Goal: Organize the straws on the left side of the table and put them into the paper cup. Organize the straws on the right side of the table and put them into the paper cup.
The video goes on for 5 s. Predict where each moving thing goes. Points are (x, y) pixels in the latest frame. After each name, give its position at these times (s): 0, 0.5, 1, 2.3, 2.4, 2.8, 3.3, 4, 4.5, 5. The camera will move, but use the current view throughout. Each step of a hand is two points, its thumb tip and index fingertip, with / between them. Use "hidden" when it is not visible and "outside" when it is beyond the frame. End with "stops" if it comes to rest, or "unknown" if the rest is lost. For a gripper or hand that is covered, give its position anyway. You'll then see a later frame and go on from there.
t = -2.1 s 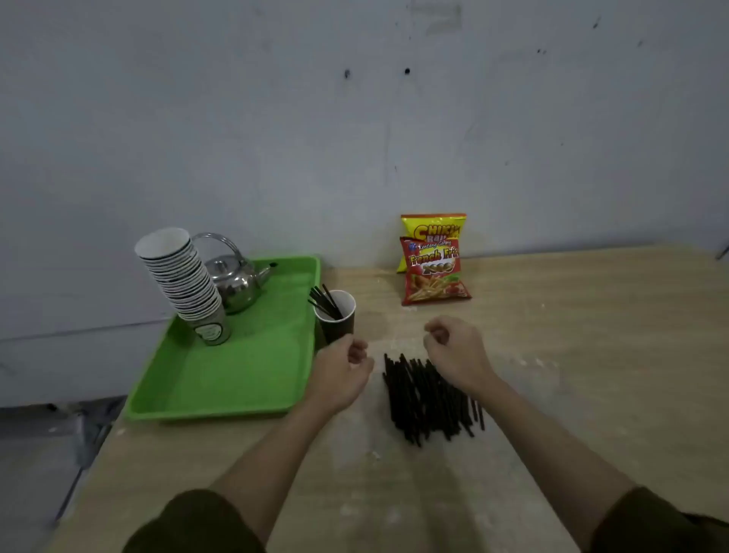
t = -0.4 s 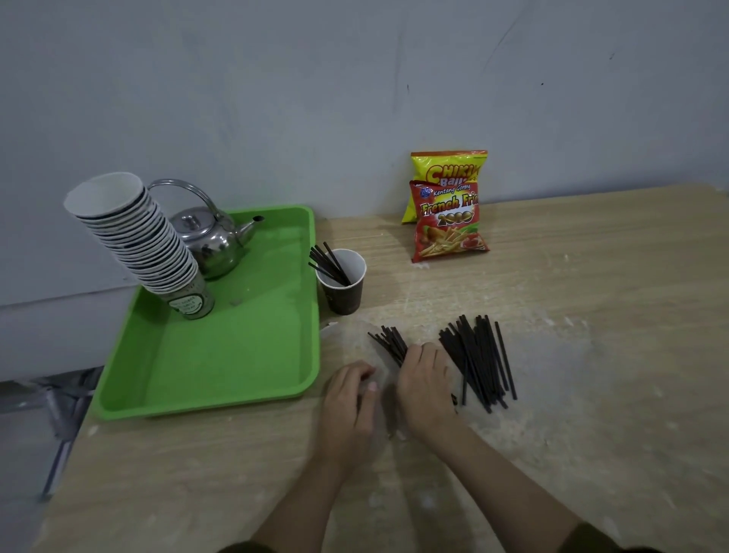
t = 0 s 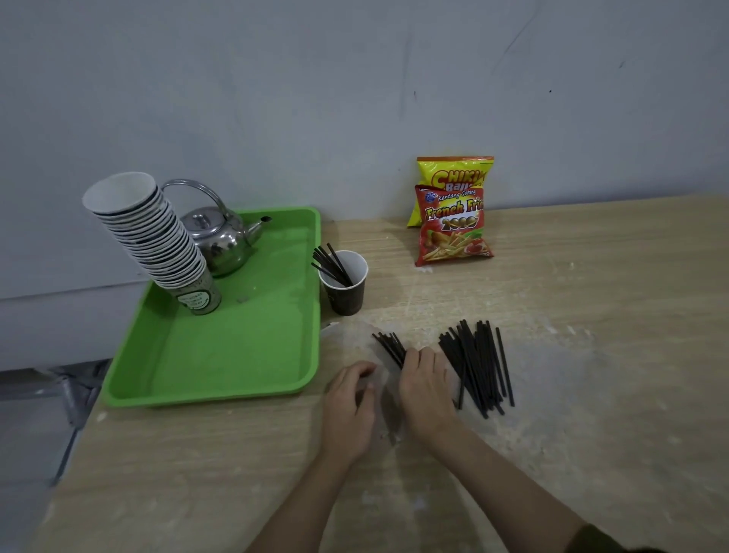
bundle of black straws: (403, 360) (399, 360) (418, 369) (382, 348) (384, 346) (355, 307) (334, 232) (351, 250) hidden hidden
left hand: (377, 380)/(379, 364) (379, 364)/(377, 355) (427, 357)/(438, 339) (361, 268)/(368, 326) (375, 273)/(376, 328) (339, 254)/(355, 305) (337, 197)/(346, 221) (368, 239)/(364, 223) (400, 325)/(404, 313) (419, 395)/(412, 368)
right hand: (421, 374)/(414, 371) (404, 368)/(399, 366) (394, 370)/(396, 351) (380, 368)/(367, 345) (396, 343)/(368, 339) (392, 331)/(368, 339) (383, 370)/(378, 350) (381, 370)/(378, 349) (417, 359)/(410, 345) (454, 363)/(509, 345)

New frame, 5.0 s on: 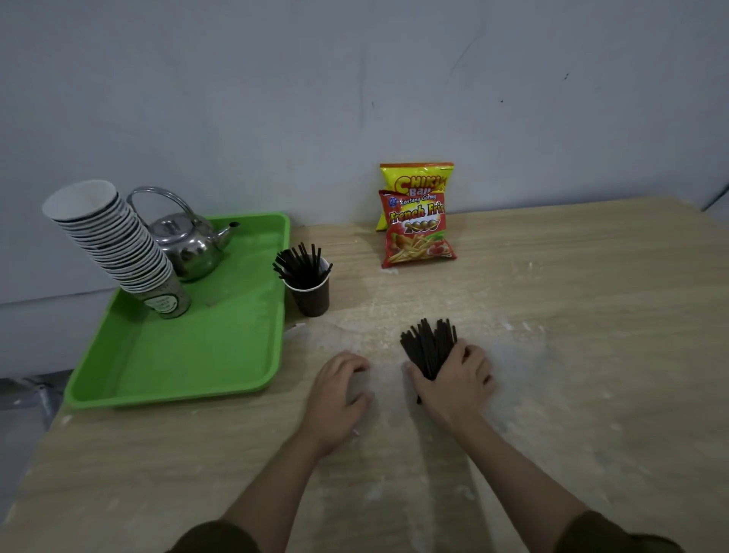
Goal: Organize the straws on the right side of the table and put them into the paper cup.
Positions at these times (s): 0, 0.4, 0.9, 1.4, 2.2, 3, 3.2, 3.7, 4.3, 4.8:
bundle of black straws: (434, 356) (416, 357) (414, 360) (415, 364) (417, 326) (392, 358) (387, 368) (353, 345) (288, 241) (298, 250)
left hand: (374, 390)/(371, 365) (373, 388)/(369, 363) (371, 388)/(369, 363) (370, 390)/(369, 363) (372, 392)/(372, 365) (345, 331)/(361, 319) (356, 342)/(367, 325) (360, 326)/(366, 334) (282, 202)/(291, 206) (303, 227)/(305, 210)
right hand: (412, 360)/(466, 342) (428, 381)/(421, 371) (420, 365)/(414, 369) (416, 368)/(414, 370) (404, 318)/(400, 325) (360, 354)/(381, 379) (362, 364)/(378, 387) (344, 365)/(339, 362) (347, 348)/(350, 339) (349, 345)/(357, 338)

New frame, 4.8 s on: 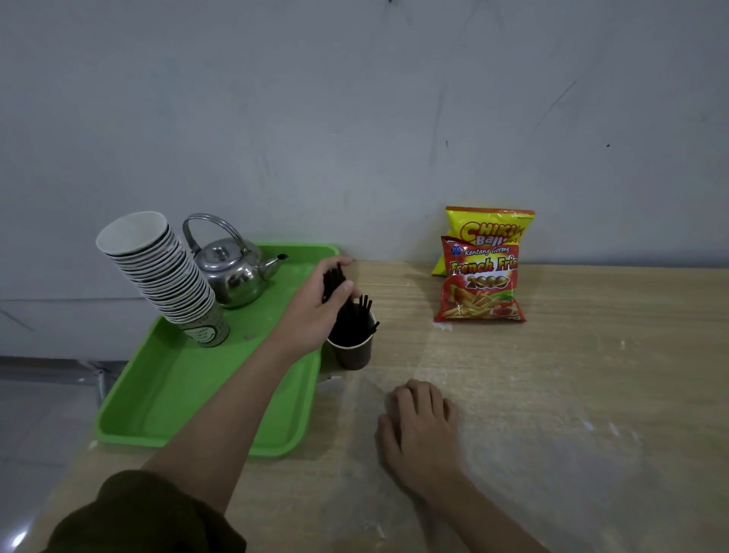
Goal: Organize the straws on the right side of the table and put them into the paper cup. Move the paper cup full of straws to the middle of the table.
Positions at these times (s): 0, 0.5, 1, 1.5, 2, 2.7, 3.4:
bundle of black straws: (343, 307) (345, 322) hidden hidden hidden hidden hidden
dark paper cup: (352, 341) (352, 341) (352, 341) (349, 339) (352, 337) (369, 267) (361, 258)
left hand: (351, 280)/(356, 261) (356, 308)/(357, 290) (296, 314)/(326, 306) (310, 321)/(326, 311) (308, 311)/(332, 309) (347, 273)/(348, 253) (344, 270)/(335, 238)
right hand: (386, 417)/(397, 407) (385, 417)/(394, 406) (368, 380)/(379, 346) (344, 364)/(358, 325) (346, 363)/(362, 326) (360, 286)/(379, 261) (359, 284)/(376, 256)

